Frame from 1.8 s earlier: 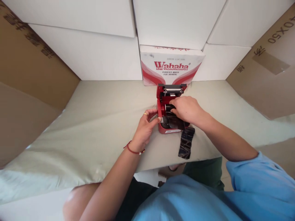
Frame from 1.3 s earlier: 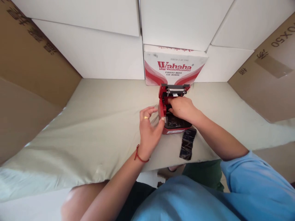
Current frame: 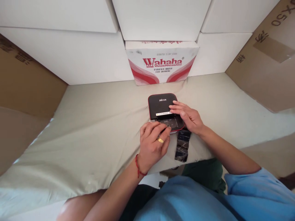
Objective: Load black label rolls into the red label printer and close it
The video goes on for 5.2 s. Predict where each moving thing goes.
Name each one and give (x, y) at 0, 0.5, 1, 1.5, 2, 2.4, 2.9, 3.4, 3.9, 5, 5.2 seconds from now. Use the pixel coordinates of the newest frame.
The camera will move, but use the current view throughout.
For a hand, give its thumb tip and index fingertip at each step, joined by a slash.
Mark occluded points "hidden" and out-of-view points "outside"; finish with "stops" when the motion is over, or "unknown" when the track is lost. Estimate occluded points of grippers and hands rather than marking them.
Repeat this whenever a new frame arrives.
black label roll: hidden hidden hidden hidden (162, 111) (160, 111) (160, 109) (197, 114) (196, 140) stops
black label roll: (183, 141) (183, 141) (183, 141) (183, 141) (183, 141) (183, 141) (183, 141) (183, 141) (183, 136) (160, 112) (161, 111)
left hand: (167, 133)/(172, 130) (148, 122)/(157, 114) (150, 121)/(152, 111) (150, 120)/(137, 101) (153, 121)/(150, 111) (154, 121)/(149, 112) stops
right hand: (181, 112)/(168, 113) (180, 114)/(168, 113) (181, 129)/(170, 125) (179, 134)/(170, 129) (169, 103)/(168, 108) (167, 106)/(165, 107) (168, 108)/(165, 104) (197, 111)/(198, 110) (186, 131)/(182, 127) (166, 108)/(164, 109) (163, 108)/(161, 107)

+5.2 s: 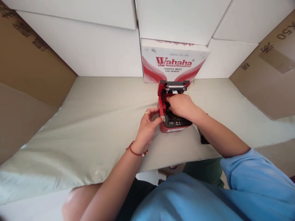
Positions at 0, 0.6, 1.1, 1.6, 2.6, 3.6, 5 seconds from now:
black label roll: (204, 139) (204, 139) (204, 139) (204, 139) (204, 139) (204, 139) (201, 118)
black label roll: (170, 109) (174, 111) (174, 111) (174, 111) (174, 111) (181, 109) (197, 129)
left hand: (164, 117)/(158, 110) (175, 131)/(186, 123) (174, 131)/(188, 124) (156, 116)/(166, 109) (164, 116)/(148, 96) (148, 122)/(145, 124) (162, 117)/(150, 122)
right hand: (171, 106)/(169, 105) (191, 79)/(187, 79) (193, 96)/(179, 101) (190, 110)/(179, 107) (193, 130)/(184, 125) (183, 113)/(178, 108) (201, 118)/(197, 115)

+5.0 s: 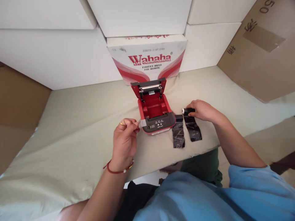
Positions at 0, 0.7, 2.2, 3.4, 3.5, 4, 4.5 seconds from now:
black label roll: (190, 114) (177, 150) (154, 114) hidden hidden hidden hidden
left hand: (141, 123)/(130, 130) (179, 162)/(178, 135) (163, 138)/(168, 131) (140, 131)/(145, 115) (130, 126)/(142, 114) (139, 122)/(143, 116) (144, 121)/(126, 100)
right hand: (190, 114)/(186, 111) (179, 151)/(167, 151) (153, 107)/(152, 106) (172, 110)/(161, 111) (172, 111)/(161, 111) (172, 123)/(160, 116) (172, 130)/(161, 123)

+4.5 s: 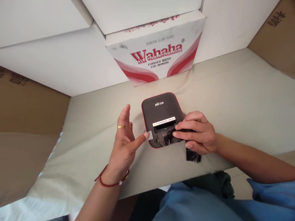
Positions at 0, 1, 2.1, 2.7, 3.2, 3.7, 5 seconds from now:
red and black label printer: (163, 120) (162, 122) (163, 118) (163, 117) (167, 117) (164, 118) (153, 100)
black label roll: hidden hidden (157, 121) (161, 118) (164, 114) (224, 109) (213, 115)
left hand: (151, 132)/(131, 106) (152, 131)/(135, 107) (151, 132)/(146, 120) (152, 131)/(145, 121) (151, 130)/(145, 122) (151, 135)/(147, 124) (150, 129)/(142, 113)
right hand: (185, 147)/(171, 136) (182, 146)/(174, 138) (165, 113)/(161, 112) (170, 112)/(170, 110) (171, 112)/(171, 109) (219, 99)/(218, 101) (207, 93)/(196, 82)

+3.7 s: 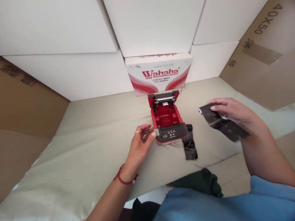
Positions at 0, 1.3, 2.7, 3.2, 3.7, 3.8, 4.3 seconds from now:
red and black label printer: (167, 119) (157, 106) (158, 106) (158, 106) (159, 109) stops
black label roll: (209, 113) (198, 114) stops
black label roll: (189, 138) (189, 138) (157, 106) (158, 109) stops
left hand: (157, 132)/(150, 126) (154, 130)/(146, 117) (159, 129)/(158, 112) (159, 126)/(166, 117) (157, 128)/(166, 119) (157, 128)/(167, 119) (152, 122)/(150, 107)
right hand: (205, 107)/(205, 109) (197, 102)/(189, 95) (157, 106)/(154, 105) (170, 77)/(168, 80) (170, 85)/(164, 91) (172, 93)/(166, 98) (172, 108)/(166, 108)

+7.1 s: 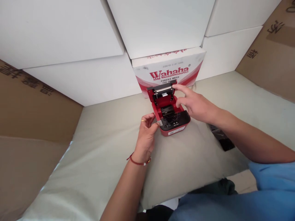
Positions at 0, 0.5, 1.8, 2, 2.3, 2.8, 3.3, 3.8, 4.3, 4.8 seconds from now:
black label roll: (222, 138) (222, 138) (222, 138) (222, 138) (222, 138) (227, 136) (232, 134) (175, 109) (168, 111) (172, 112)
black label roll: (168, 112) (168, 112) (172, 108) (206, 100) (194, 118) (198, 129) stops
left hand: (159, 122)/(153, 116) (159, 122)/(153, 117) (159, 122)/(152, 116) (158, 121)/(154, 116) (159, 118)/(157, 111) (161, 120)/(158, 110) (162, 119)/(160, 116) (153, 118)/(151, 116) (177, 131)/(179, 126) (179, 134)/(183, 129)
right hand: (181, 103)/(176, 107) (171, 105)/(168, 107) (177, 108)/(173, 104) (207, 96)/(204, 98) (193, 115)/(191, 115) unknown

